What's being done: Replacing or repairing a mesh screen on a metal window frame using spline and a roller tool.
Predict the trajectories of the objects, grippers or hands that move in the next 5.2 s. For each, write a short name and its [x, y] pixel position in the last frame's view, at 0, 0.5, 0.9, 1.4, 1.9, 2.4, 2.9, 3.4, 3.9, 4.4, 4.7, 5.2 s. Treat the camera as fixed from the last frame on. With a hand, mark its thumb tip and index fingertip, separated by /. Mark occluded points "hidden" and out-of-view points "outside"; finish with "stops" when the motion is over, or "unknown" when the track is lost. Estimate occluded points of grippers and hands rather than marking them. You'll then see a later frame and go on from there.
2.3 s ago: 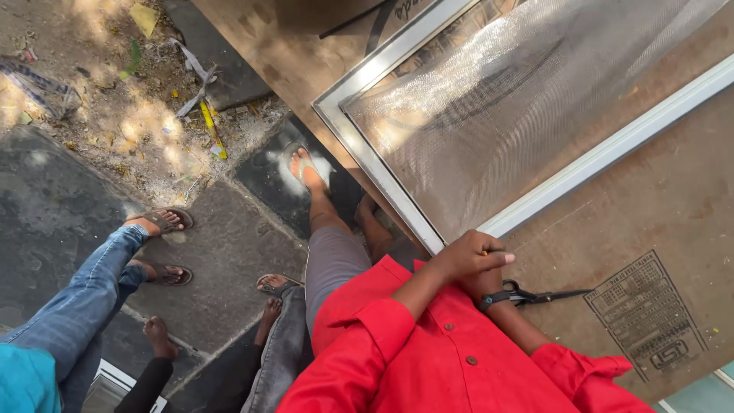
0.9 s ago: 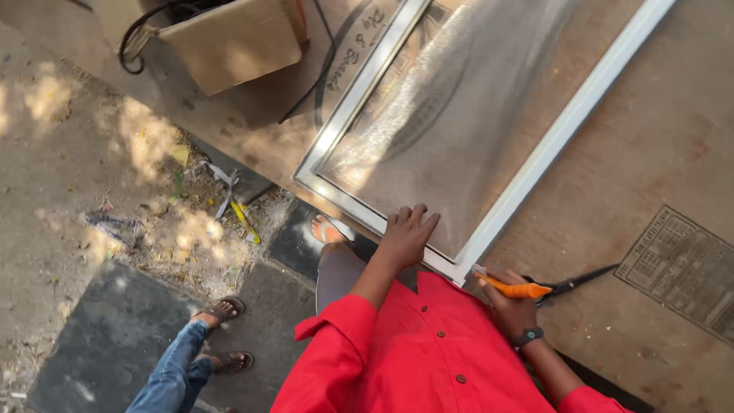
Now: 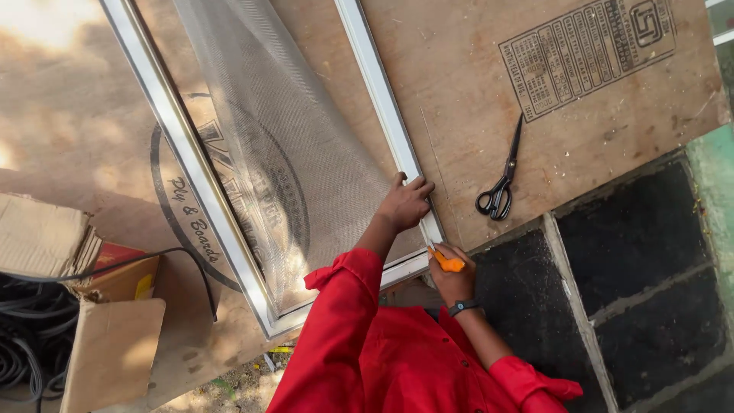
orange spline roller tool: [447, 262] [465, 259] [459, 259] [455, 257] [455, 252] [449, 237] [461, 236] [452, 243] [448, 236] [449, 223] [441, 208] [465, 231]
grey mesh screen sheet: [275, 126] [275, 104] [303, 72] [281, 88] [303, 106] [308, 115] [300, 117] [318, 120] stops
left hand: [418, 211]/[416, 218] [350, 172]/[384, 148] [402, 91]/[398, 95] [415, 217]/[417, 213] [435, 203]/[433, 206] [441, 202]/[437, 205] [443, 198]/[442, 203] [424, 189]/[418, 193] [430, 182]/[425, 186] [433, 179]/[432, 182] [434, 179]/[431, 181] [438, 169]/[436, 173]
right hand: [431, 255]/[434, 245] [447, 249]/[451, 240] [444, 251]/[447, 240] [442, 251]/[446, 239] [442, 242]/[447, 231] [438, 233]/[443, 223] [448, 242]/[458, 241] [444, 238]/[444, 226] [437, 226]/[439, 214] [434, 213]/[437, 202] [427, 202]/[430, 193] [456, 246]/[468, 248]

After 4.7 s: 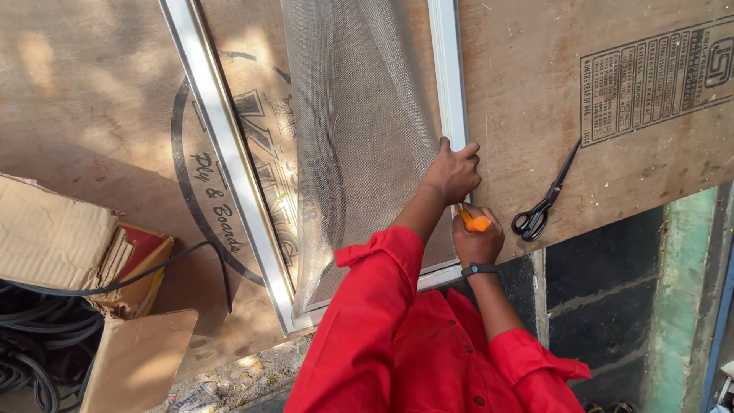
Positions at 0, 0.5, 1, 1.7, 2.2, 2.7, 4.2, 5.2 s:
orange spline roller tool: [474, 221] [484, 240] [483, 235] [489, 206] [484, 180] [486, 190] [485, 174] [497, 130]
grey mesh screen sheet: [358, 103] [354, 102] [365, 100] [368, 94] [368, 89] [376, 90] [381, 65] [383, 58]
left hand: [466, 186]/[461, 187] [472, 176]/[467, 178] [459, 172]/[450, 179] [473, 159]/[467, 163] [476, 148]/[474, 147] [476, 148]/[467, 147] [477, 115]/[474, 114] [482, 70]/[470, 84]
right hand: [460, 212]/[463, 203] [473, 254]/[484, 256] [471, 226]/[475, 216] [469, 194]/[473, 185] [472, 198]/[481, 201] [469, 187]/[474, 178] [470, 176]/[480, 178] [474, 117]/[478, 106]

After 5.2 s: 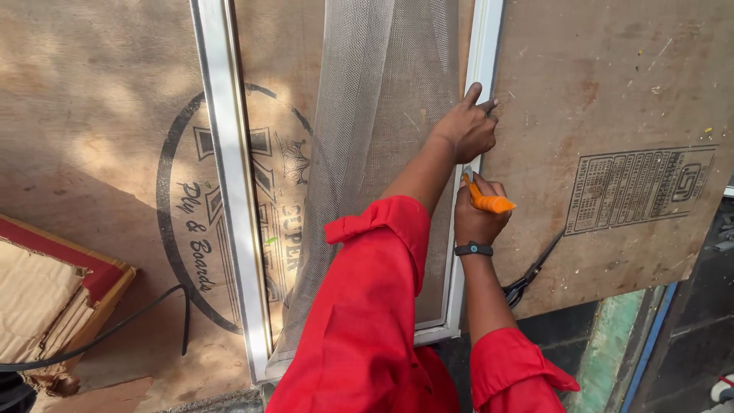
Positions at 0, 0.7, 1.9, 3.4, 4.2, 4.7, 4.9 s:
orange spline roller tool: [486, 201] [476, 201] [489, 158] [497, 164] [505, 137] [523, 101] [521, 86]
grey mesh screen sheet: [384, 103] [384, 102] [385, 94] [392, 62] [399, 51] [400, 41] [406, 41]
left hand: [479, 138]/[465, 148] [478, 140]/[470, 145] [486, 108]/[482, 110] [476, 83]/[488, 76] [494, 60]/[491, 57] [498, 56]/[496, 53] [499, 62]/[492, 59]
right hand: [466, 183]/[472, 173] [459, 198]/[467, 193] [469, 148]/[476, 139] [473, 149]/[480, 139] [479, 120]/[486, 110] [482, 99]/[490, 92] [483, 84]/[490, 84]

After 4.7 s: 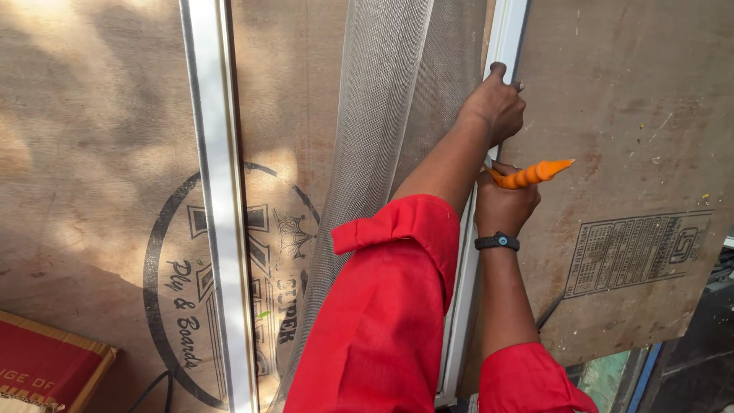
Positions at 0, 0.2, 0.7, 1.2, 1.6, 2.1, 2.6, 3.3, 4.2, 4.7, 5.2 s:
orange spline roller tool: [525, 176] [523, 162] [523, 158] [528, 139] [532, 132] [532, 125] [537, 67] [534, 53] outside [499, 194] [477, 296]
grey mesh screen sheet: [401, 103] [407, 104] [397, 92] [399, 97] [399, 76] [408, 78] [407, 62] [409, 31] [394, 18] [277, 220] [277, 220]
left hand: [498, 127]/[495, 123] [499, 132]/[491, 128] [493, 100]/[488, 95] [496, 102]/[490, 100] [525, 58]/[513, 54] [511, 51]/[506, 51] [509, 66]/[511, 48] [504, 1]/outside outside [303, 383]/[300, 375] outside
right hand: [484, 170]/[492, 164] [486, 155]/[492, 156] [483, 157]/[491, 153] [485, 142]/[492, 136] [488, 129]/[495, 124] [490, 121]/[497, 114] [489, 76]/[499, 79] [488, 62]/[494, 58] [488, 14]/[494, 19] unknown

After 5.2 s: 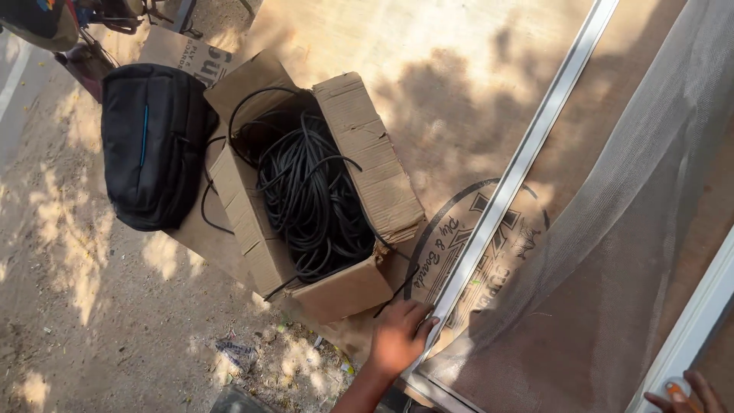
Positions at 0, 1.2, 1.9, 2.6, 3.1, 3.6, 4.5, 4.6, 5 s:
orange spline roller tool: [679, 396] outside outside outside outside outside outside outside outside
black rubber spline cord: [281, 287] outside outside [422, 282] [434, 331] [432, 308] [434, 316] stops
left hand: [434, 320]/[429, 309] outside unknown
right hand: [678, 384]/[686, 376] outside outside outside outside outside outside outside outside

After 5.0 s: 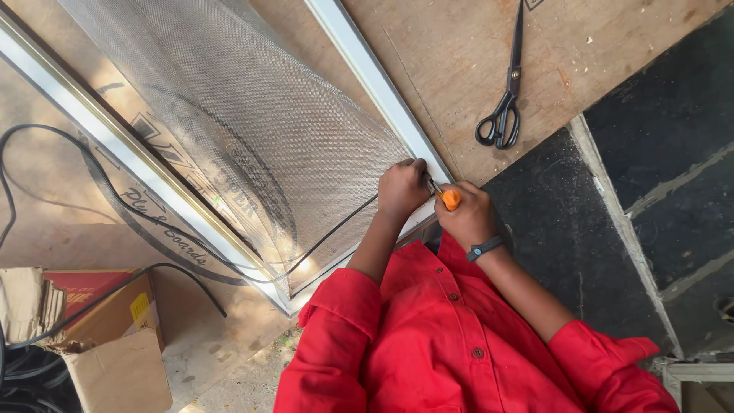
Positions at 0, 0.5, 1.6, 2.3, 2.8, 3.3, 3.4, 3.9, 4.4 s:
orange spline roller tool: [448, 197] [444, 187] [469, 210] [446, 192] [454, 180] [451, 181] [442, 153] [455, 170] [453, 169]
grey mesh screen sheet: [258, 109] [258, 109] [258, 109] [258, 109] [258, 109] [258, 109] [258, 109] [229, 93] [226, 86]
black rubber spline cord: [235, 268] [242, 270] [246, 270] [250, 259] [254, 245] [253, 249] [253, 246] [230, 218] [236, 220]
left hand: [425, 178]/[421, 174] [434, 181]/[427, 175] [408, 173]/[406, 172] [412, 153]/[410, 154] [419, 139]/[417, 143] [417, 143]/[416, 148] [410, 142]/[409, 148] [367, 98]/[365, 98] [357, 96]/[359, 111]
right hand: [439, 195]/[443, 190] [439, 190]/[447, 192] [447, 209]/[451, 199] [434, 184]/[435, 179] [437, 184]/[439, 175] [433, 171]/[438, 165] [429, 161]/[435, 157] [436, 174]/[439, 164] [434, 171]/[437, 160]

